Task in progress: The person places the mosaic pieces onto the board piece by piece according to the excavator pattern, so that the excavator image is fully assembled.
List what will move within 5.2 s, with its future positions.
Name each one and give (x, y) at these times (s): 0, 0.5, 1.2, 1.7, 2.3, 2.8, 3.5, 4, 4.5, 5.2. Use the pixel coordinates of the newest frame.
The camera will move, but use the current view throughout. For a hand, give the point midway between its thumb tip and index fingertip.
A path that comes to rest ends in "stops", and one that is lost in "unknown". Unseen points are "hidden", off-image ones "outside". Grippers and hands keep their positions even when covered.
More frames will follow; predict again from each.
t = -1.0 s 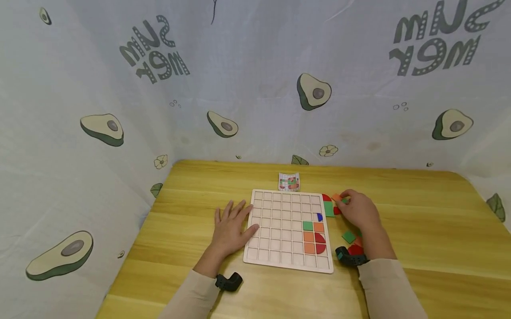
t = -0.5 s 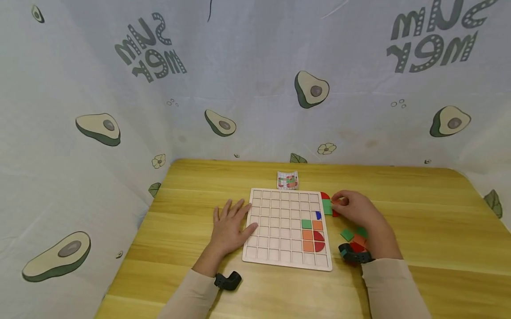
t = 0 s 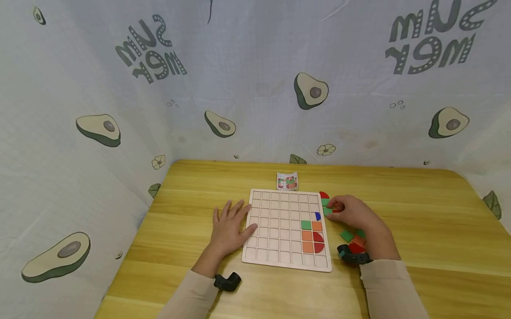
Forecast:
green square tile: (327, 211) (330, 208) (330, 218) (331, 215) (309, 215) (305, 215) stops
right hand: (337, 215) (343, 213) (343, 215) (341, 220) (319, 219) (315, 217) (339, 202) (338, 205) (339, 203) (337, 199)

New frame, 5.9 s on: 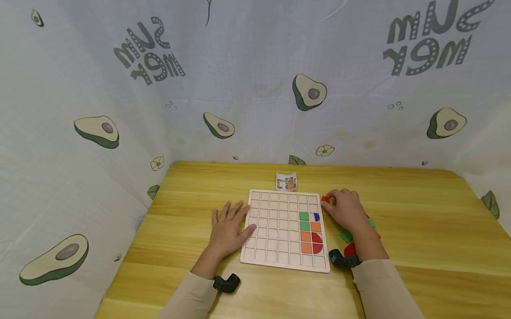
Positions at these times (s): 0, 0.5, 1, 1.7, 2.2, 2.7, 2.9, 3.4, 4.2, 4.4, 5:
red quarter-circle tile: (325, 199) (303, 206) stops
orange square tile: hidden hidden hidden (338, 203) (337, 204) (337, 204) (334, 202) (301, 208) (293, 207) stops
right hand: (334, 202) (313, 210) (318, 206) (349, 205) (349, 207) (351, 209) (347, 207) (313, 212) (307, 208) (320, 205) (352, 217)

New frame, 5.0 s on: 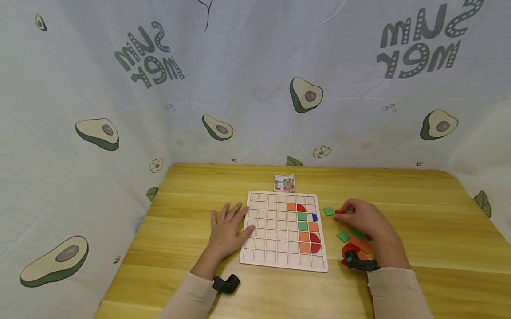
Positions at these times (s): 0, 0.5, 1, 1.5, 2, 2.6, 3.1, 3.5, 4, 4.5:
red quarter-circle tile: (339, 212) (340, 212) (340, 212) (338, 215) (338, 213) (339, 212) (307, 212) (291, 216) stops
right hand: (349, 217) (352, 216) (352, 217) (353, 220) (349, 216) (349, 216) (315, 217) (300, 219) (302, 219) (310, 215)

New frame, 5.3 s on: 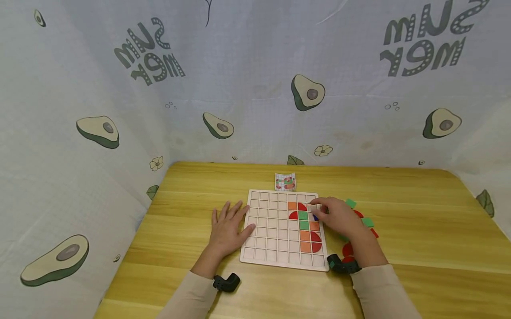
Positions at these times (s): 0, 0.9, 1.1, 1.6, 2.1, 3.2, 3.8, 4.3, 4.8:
green square tile: (328, 209) (328, 209) (328, 209) (328, 209) (328, 210) (293, 223) stops
right hand: (320, 210) (325, 212) (328, 211) (341, 211) (341, 214) (305, 228) (327, 215) (365, 221) (355, 220)

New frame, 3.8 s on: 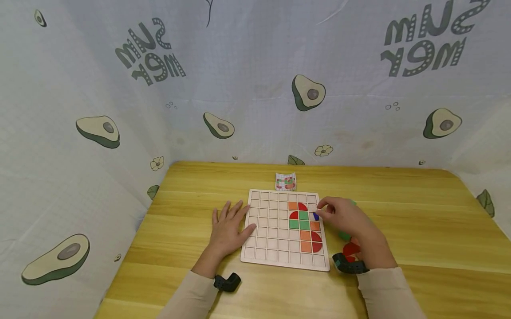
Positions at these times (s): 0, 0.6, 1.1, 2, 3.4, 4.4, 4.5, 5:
orange square tile: (354, 222) (354, 222) (347, 217) (335, 216) (294, 234) stops
right hand: (327, 215) (365, 221) (356, 220) (344, 222) (322, 225) (364, 240) (366, 244) (369, 244)

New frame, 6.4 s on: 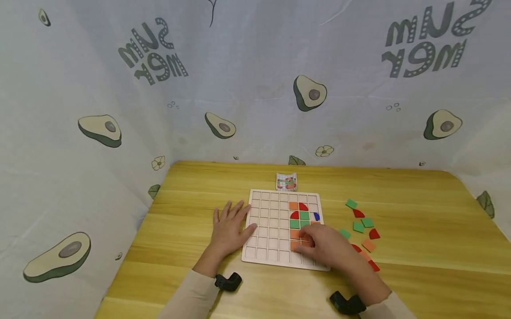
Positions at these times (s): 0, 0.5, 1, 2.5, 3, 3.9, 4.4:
red quarter-circle tile: (359, 214) (359, 214) (359, 214) (346, 215) (318, 214) (285, 205) (283, 206)
right hand: (307, 247) (308, 246) (333, 230) (360, 221) (331, 218) (296, 207) (292, 209)

